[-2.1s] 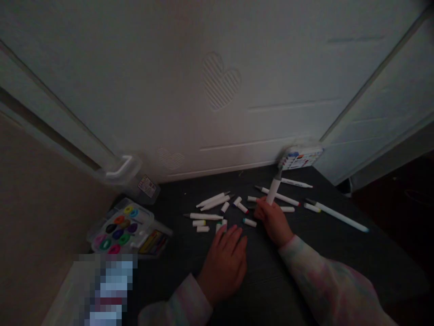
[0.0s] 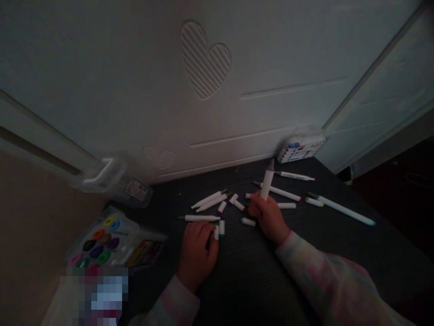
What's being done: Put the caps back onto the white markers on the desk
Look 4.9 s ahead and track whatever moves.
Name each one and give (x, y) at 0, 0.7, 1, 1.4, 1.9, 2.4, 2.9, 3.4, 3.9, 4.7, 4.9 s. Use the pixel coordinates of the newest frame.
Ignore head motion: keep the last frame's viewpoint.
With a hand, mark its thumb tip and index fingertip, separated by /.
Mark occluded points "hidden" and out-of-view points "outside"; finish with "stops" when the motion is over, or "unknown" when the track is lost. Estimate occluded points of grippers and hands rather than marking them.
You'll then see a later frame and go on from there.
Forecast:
white marker with red end: (266, 187) (263, 187) (266, 188) (268, 188) (277, 189) (268, 191) (270, 190) (270, 194) (245, 216) (242, 216) (245, 213)
white cap with red tip: (239, 206) (239, 206) (239, 206) (239, 206) (239, 206) (240, 202) (241, 197) (236, 198) (212, 188) (221, 192) (221, 194)
left hand: (211, 234)/(217, 230) (221, 237)/(223, 228) (221, 235)/(223, 228) (220, 235)/(223, 229) (220, 235)/(223, 229) (240, 210)/(243, 207) (239, 201)/(240, 196) (238, 202)/(237, 195) (209, 189)/(210, 182) (222, 196)/(216, 183) (221, 198)/(214, 185)
right hand: (250, 195)/(258, 205) (246, 197)/(256, 207) (249, 196)/(256, 205) (255, 190)/(253, 204) (264, 186)/(258, 199) (253, 193)/(255, 203) (253, 195)/(255, 206) (251, 201)/(255, 212) (241, 225)/(244, 227) (240, 225)/(241, 222) (242, 219)/(240, 217)

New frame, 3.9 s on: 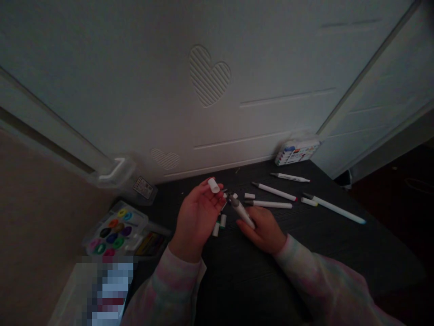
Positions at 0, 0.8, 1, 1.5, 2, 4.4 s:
white marker with red end: (243, 213) (241, 213) (243, 208) (208, 207) (228, 217) (210, 245)
white cap with red tip: (214, 186) (221, 188) (221, 190) (145, 194) (164, 203) (162, 260)
left hand: (210, 186)/(212, 180) (222, 192)/(217, 180) (221, 193)/(215, 181) (141, 197)/(127, 182) (154, 204)/(145, 194) (86, 227)/(151, 207)
right hand: (239, 221)/(242, 223) (238, 220)/(239, 219) (240, 214)/(238, 213) (224, 225)/(212, 208) (246, 234)/(231, 219) (237, 247)/(228, 239)

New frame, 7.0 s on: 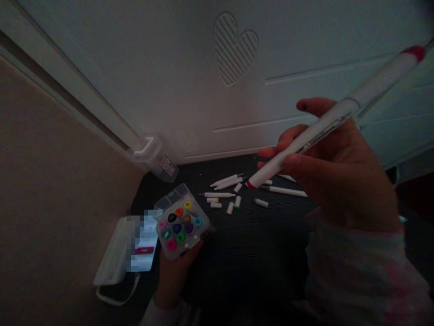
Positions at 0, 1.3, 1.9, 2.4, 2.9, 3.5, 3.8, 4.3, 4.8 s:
white marker with red end: (319, 131) (189, 218) hidden hidden hidden hidden hidden hidden hidden
white cap with red tip: (390, 75) (190, 212) (218, 217) (219, 231) hidden hidden hidden hidden hidden
clear marker case with yellow label: (181, 226) (197, 232) (204, 230) (204, 238) (203, 238) (231, 227) (235, 238) (236, 242) (235, 242)
left hand: (198, 239)/(185, 224) (211, 236)/(202, 218) (213, 241)/(202, 219) (217, 245)/(207, 226) (217, 251)/(204, 223) (231, 225)/(229, 211) (235, 233)/(229, 211) (236, 234)/(215, 201) (235, 231)/(214, 201)
right hand: (284, 161)/(304, 102) (199, 221)/(181, 189) (205, 188)/(200, 187) (212, 184)/(200, 188) (208, 249)/(202, 245) (238, 220)/(238, 188) (240, 223)/(237, 194) stops

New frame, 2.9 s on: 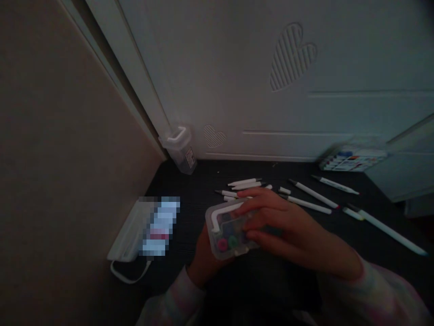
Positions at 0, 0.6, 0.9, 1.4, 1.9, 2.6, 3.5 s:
clear marker case with yellow label: (232, 231) (258, 226) (259, 238) (260, 242) (258, 242) (259, 241) (264, 248)
left hand: (237, 248)/(222, 218) (257, 224)/(251, 211) (258, 233)/(250, 211) (259, 234)/(236, 199) (257, 231)/(234, 199) (256, 224)/(241, 199) (259, 234)/(246, 203)
right hand: (252, 240)/(245, 236) (266, 220)/(274, 189) (265, 223)/(270, 194) (267, 223)/(266, 196) (263, 221)/(264, 196) (262, 223)/(262, 205) (270, 208)/(267, 202)

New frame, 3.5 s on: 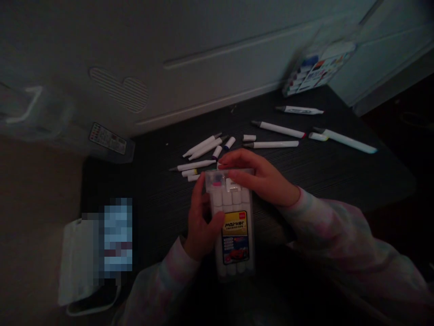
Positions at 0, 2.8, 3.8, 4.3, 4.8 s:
clear marker case with yellow label: (231, 224) (285, 60) (290, 51) stops
left hand: (223, 209)/(204, 176) (207, 201)/(198, 183) unknown
right hand: (227, 174)/(224, 167) (268, 79)/(304, 50) (254, 132)/(269, 102) (256, 136)/(271, 111) (266, 133)/(269, 113)

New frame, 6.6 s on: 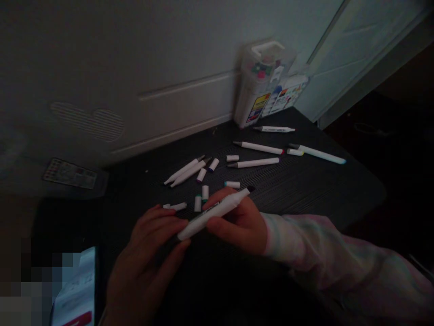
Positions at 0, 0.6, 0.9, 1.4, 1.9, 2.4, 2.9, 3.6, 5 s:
white dual-tip marker with dark nibs: (214, 214) (217, 218) (219, 221) (228, 236) (233, 242) (236, 243) (232, 240) (233, 232) (235, 200)
white cap with gray tip: (179, 206) (179, 206) (179, 206) (179, 206) (179, 206) (179, 206) (179, 206) (173, 204) (158, 211)
left hand: (182, 243)/(188, 223) (183, 241)/(181, 221) (185, 239)/(183, 223) (191, 247)/(193, 229) (100, 221)/(94, 224) (109, 216)/(98, 214) (160, 215)/(162, 200) (176, 209)/(174, 201) (148, 206)/(157, 216)
right hand: (208, 227)/(207, 214) (212, 229)/(208, 217) (207, 237)/(204, 219) (203, 251)/(206, 246) (214, 259)/(210, 245) (218, 260)/(213, 251) (216, 256)/(211, 247) (216, 249)/(212, 237) (222, 209)/(214, 201)

